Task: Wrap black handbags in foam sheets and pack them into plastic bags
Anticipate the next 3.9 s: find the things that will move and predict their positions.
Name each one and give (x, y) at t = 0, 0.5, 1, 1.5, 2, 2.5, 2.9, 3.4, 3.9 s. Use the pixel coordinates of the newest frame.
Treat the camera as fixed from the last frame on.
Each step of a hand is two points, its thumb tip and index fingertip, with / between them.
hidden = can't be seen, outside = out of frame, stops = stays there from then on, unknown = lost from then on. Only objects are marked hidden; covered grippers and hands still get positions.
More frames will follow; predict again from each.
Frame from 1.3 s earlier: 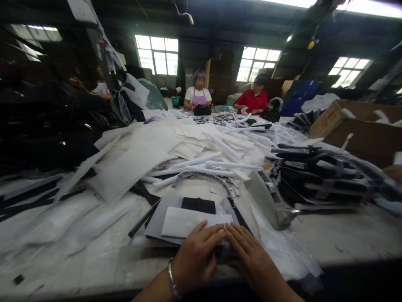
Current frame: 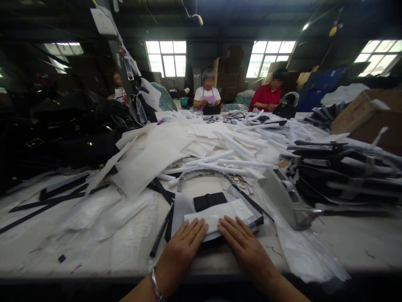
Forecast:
black handbag wrapped in foam: (214, 216) (214, 216) (213, 211) (213, 212) (213, 211) (214, 205) (213, 204) (210, 199) (211, 204)
clear plastic strip: hidden hidden hidden (291, 245) (291, 241) (249, 235) (235, 238) (204, 253) (203, 255)
left hand: (198, 241)/(209, 227) (199, 248)/(207, 226) (193, 236)/(204, 220) (194, 237)/(205, 218) (193, 236)/(204, 216) (197, 231)/(201, 209) (195, 230)/(202, 208) (191, 229)/(196, 205) (188, 236)/(201, 209)
right hand: (237, 244)/(219, 233) (227, 255)/(231, 253) (258, 253)/(249, 240) (289, 243)/(287, 245) (297, 229)/(292, 236) (231, 258)/(231, 265) (239, 246)/(241, 226) (210, 249)/(204, 228) (216, 258)/(207, 235)

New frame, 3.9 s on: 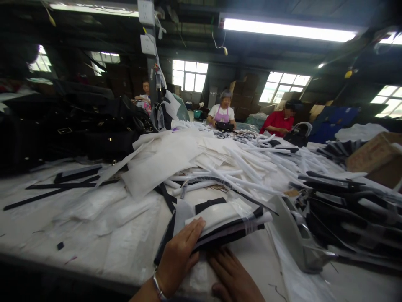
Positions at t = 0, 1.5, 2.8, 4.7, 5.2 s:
black handbag wrapped in foam: (215, 220) (219, 244) (224, 246) stops
clear plastic strip: (200, 275) (198, 203) (204, 243) (206, 282) (206, 284)
left hand: (187, 250)/(205, 223) (209, 270)/(218, 257) (205, 278)/(212, 262) (201, 274)/(212, 258) (203, 276)/(208, 254)
right hand: (213, 283)/(206, 253) (194, 182)/(194, 180) (212, 271)/(203, 266) outside unknown

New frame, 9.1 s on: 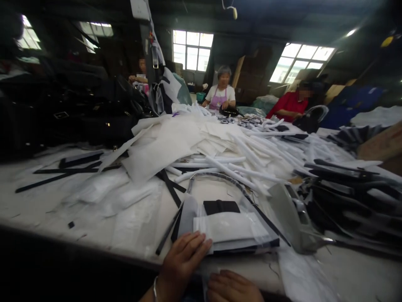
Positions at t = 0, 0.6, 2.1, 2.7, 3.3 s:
clear plastic strip: (204, 247) (206, 245) (198, 235) (198, 231) (200, 233)
left hand: (198, 249)/(212, 241) (202, 253)/(212, 243) (195, 256)/(204, 246) stops
right hand: (217, 297)/(208, 292) (220, 262)/(209, 260) (215, 240)/(205, 242) (218, 243)/(209, 245) (219, 246)/(212, 248)

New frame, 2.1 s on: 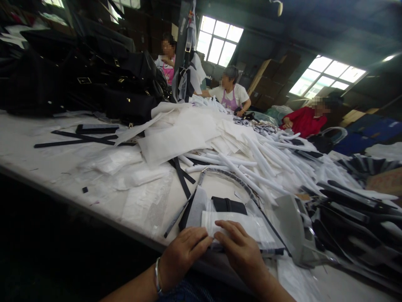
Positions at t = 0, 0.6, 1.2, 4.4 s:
right hand: (225, 237)/(215, 236) (227, 241)/(218, 240) (229, 243)/(223, 244) (340, 278)/(336, 279)

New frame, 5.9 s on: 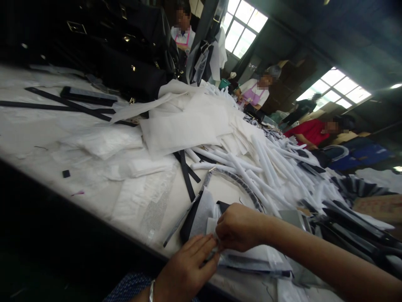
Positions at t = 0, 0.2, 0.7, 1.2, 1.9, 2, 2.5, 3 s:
black handbag wrapped in foam: (234, 247) (236, 250) (238, 237) (241, 243) (239, 244) (239, 246) (237, 240) (240, 240)
clear plastic strip: (212, 228) (212, 226) (215, 234) (218, 232) (220, 233) (220, 232) (220, 235) (221, 239)
piece of clear tape: (217, 237) (215, 236) (215, 230) (217, 221) hidden hidden hidden hidden
left hand: (212, 264)/(223, 255) (213, 261)/(222, 256) (211, 259)/(220, 254) (213, 260)/(221, 255) (215, 264)/(222, 254) (215, 264)/(222, 254) (211, 264)/(221, 254) (216, 199)/(207, 188)
right hand: (223, 246)/(226, 241) (219, 241)/(222, 236) (215, 232)/(222, 214) (218, 235)/(215, 206) (219, 229)/(215, 193) (219, 239)/(216, 189) (234, 208)/(230, 195) (277, 275)/(272, 250)

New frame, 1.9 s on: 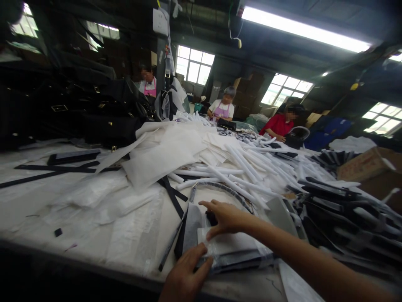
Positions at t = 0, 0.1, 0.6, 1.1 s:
clear plastic strip: (206, 238) (206, 237) (208, 241) (211, 245)
left hand: (204, 267)/(212, 257) (204, 267)/(212, 257) (205, 271)/(212, 258) (197, 209)/(191, 203)
right hand: (207, 236)/(199, 204) (209, 245)/(198, 201) (216, 212)/(211, 202) (264, 259)/(262, 240)

